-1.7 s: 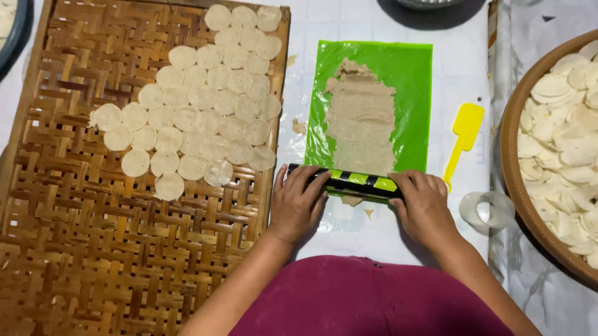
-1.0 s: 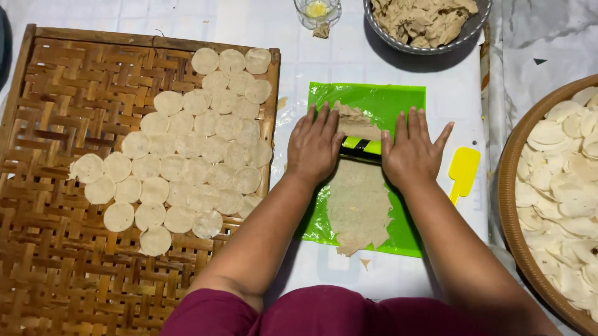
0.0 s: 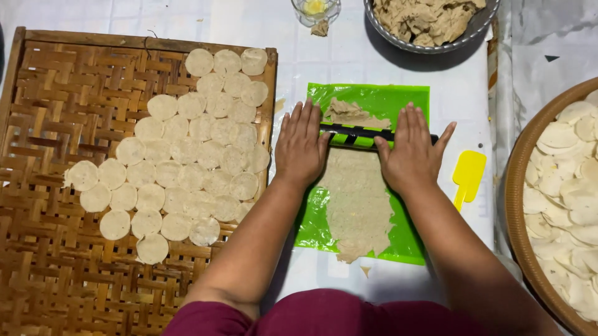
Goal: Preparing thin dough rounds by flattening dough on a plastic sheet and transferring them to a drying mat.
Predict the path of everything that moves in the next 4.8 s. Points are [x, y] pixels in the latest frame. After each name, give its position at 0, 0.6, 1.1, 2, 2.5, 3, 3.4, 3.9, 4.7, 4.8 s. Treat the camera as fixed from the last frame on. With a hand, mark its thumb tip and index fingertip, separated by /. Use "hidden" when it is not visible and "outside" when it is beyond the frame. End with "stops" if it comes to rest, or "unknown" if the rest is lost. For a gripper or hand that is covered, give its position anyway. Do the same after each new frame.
green and black striped rolling pin: [369, 138] [356, 127] [364, 116] [365, 97] [363, 90] [364, 126] [366, 136] [367, 151] [360, 157] [359, 159]
yellow plastic spatula: [466, 184] [466, 184] [466, 184] [466, 184] [466, 184] [460, 191] [459, 185] [455, 183] [388, 88] [382, 84]
left hand: [330, 133]/[318, 106] [325, 104]/[316, 80] [325, 121]/[311, 93] [325, 72]/[310, 53] [331, 56]/[305, 39] [331, 135]/[335, 113] [327, 152]/[333, 128] [315, 159]/[331, 134] [331, 165]/[328, 139] [333, 164]/[329, 138]
right hand: [377, 136]/[402, 111] [383, 110]/[402, 88] [360, 132]/[386, 101] [362, 113]/[392, 82] [421, 140]/[450, 124] [457, 187]/[470, 165] [458, 189]/[480, 154] [455, 194]/[477, 168] [382, 93]/[379, 87] [376, 87]/[371, 83]

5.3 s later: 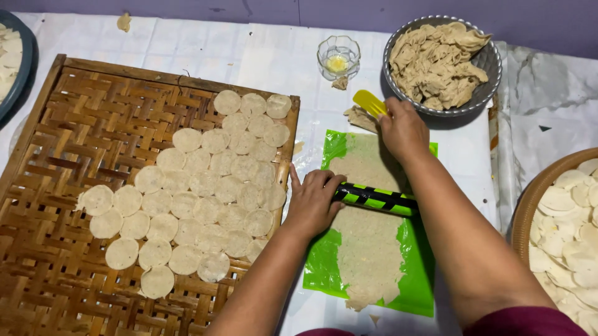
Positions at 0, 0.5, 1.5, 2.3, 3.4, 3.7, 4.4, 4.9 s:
green and black striped rolling pin: [368, 198] [333, 195] [314, 202] [351, 201] [350, 204] [351, 217] [351, 268] [356, 305]
yellow plastic spatula: [381, 113] [372, 90] [423, 218] [438, 232] stops
small scrap of dough: [361, 118] [359, 100] [318, 221] hidden hidden hidden hidden hidden
left hand: [342, 206]/[344, 178] [297, 215]/[293, 187] [280, 238]/[264, 215] [324, 183]/[314, 159] [313, 190]/[306, 160] [312, 179]/[309, 150] [312, 270]/[309, 238] [305, 302]/[309, 277]
right hand: [383, 118]/[386, 113] [362, 108]/[377, 83] [415, 233]/[424, 214] [351, 181]/[367, 162] [353, 184]/[369, 165] [352, 180]/[364, 158] [341, 278]/[358, 244] [366, 323]/[363, 299]

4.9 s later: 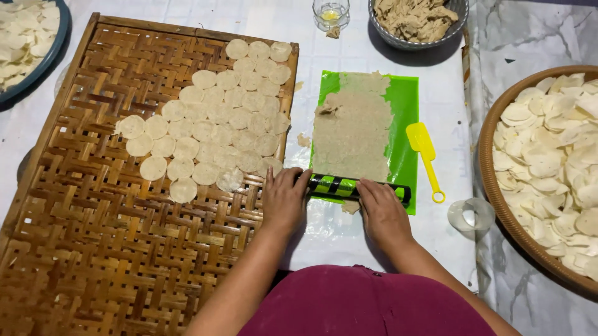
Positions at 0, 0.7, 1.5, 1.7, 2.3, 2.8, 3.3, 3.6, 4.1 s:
green and black striped rolling pin: [350, 189] [354, 149] [346, 118] [351, 108] [345, 107] [348, 91] [351, 97] [351, 84] [349, 86]
left hand: [308, 191]/[310, 171] [324, 156]/[319, 129] [316, 86]/[303, 74] [315, 79]/[304, 64] [313, 80]/[305, 68] [315, 48]/[304, 39] [312, 87]/[308, 67] [318, 64]/[314, 58] [317, 71]/[309, 56]
right hand: [360, 201]/[356, 183] [366, 164]/[372, 140] [344, 130]/[353, 97] [349, 123]/[344, 98] [341, 107]/[355, 87] [344, 70]/[359, 60] [354, 116]/[346, 89] [349, 92]/[354, 68] [345, 95]/[360, 70]

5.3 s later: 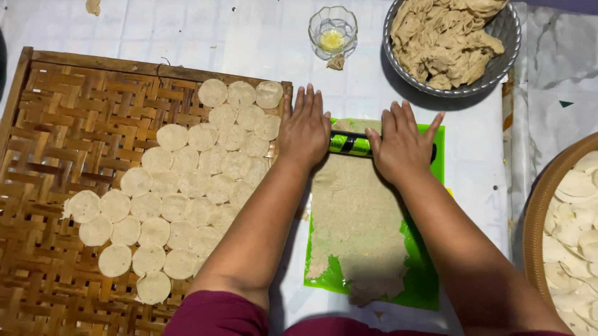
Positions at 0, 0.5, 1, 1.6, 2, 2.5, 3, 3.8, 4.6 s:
green and black striped rolling pin: [366, 146] [368, 131] [371, 161] [363, 200] [358, 215] [359, 246] [365, 247] [364, 293] outside
left hand: [329, 113]/[319, 94] [330, 78]/[311, 61] [317, 99]/[302, 69] [326, 176]/[315, 148] [325, 163]/[304, 133] [327, 222]/[317, 192] [336, 208]/[315, 178] [327, 281]/[306, 238] outside/[323, 335]
right hand: [370, 130]/[387, 115] [362, 146]/[372, 117] [369, 177]/[376, 149] [371, 183]/[377, 161] [381, 169]/[399, 145] [375, 225]/[381, 200] [390, 214]/[397, 188] [389, 266]/[408, 232] outside

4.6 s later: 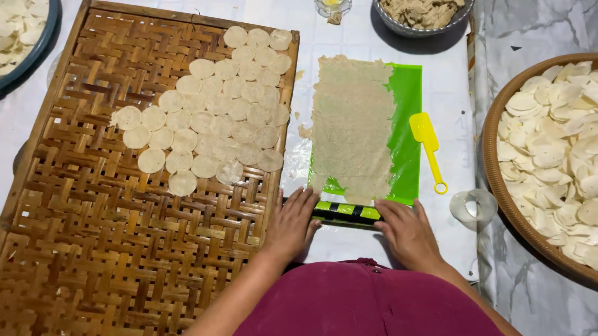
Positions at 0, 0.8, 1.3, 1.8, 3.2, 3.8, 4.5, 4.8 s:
green and black striped rolling pin: [348, 213] [349, 217] [348, 220] [350, 226] [352, 226] [340, 212] [336, 208] [342, 167]
yellow plastic spatula: [428, 146] [366, 203] [365, 187] [377, 186] [419, 209] [379, 193] [392, 169] [427, 154]
left hand: [320, 223]/[317, 195] [341, 236]/[337, 204] [347, 237]/[347, 207] [347, 239]/[346, 210] [342, 237]/[348, 209] [332, 222]/[339, 198] [327, 219]/[332, 193] [335, 181]/[339, 156]
right hand: [376, 226]/[375, 203] [416, 191]/[413, 189] [366, 201]/[370, 190] [380, 191]/[383, 186] [420, 204]/[425, 207] [380, 192]/[383, 193] [401, 186]/[389, 164] [384, 152]/[388, 138]

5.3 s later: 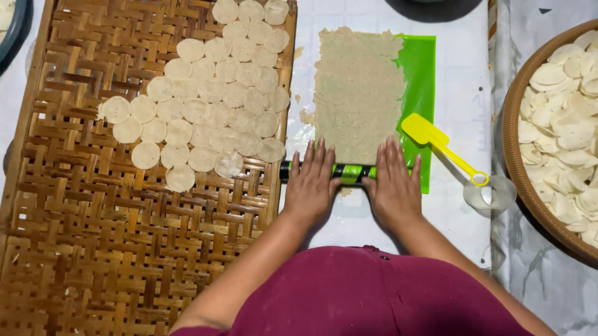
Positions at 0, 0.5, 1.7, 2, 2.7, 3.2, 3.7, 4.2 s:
green and black striped rolling pin: [348, 174] [354, 159] [359, 138] [360, 131] [363, 87] [360, 48] [362, 22] [365, 13]
yellow plastic spatula: [440, 146] [440, 146] [443, 118] [456, 109] stops
left hand: [340, 176]/[331, 148] [345, 145]/[333, 120] [328, 147]/[328, 120] [333, 142]/[330, 118] [341, 99]/[326, 71] [335, 16]/outside outside outside
right hand: [364, 175]/[381, 147] [370, 145]/[386, 118] [444, 143]/[452, 112] [378, 133]/[390, 117] [364, 105]/[382, 78] [379, 31]/[393, 14] [359, 4]/[381, 2] [403, 49]/[408, 42]

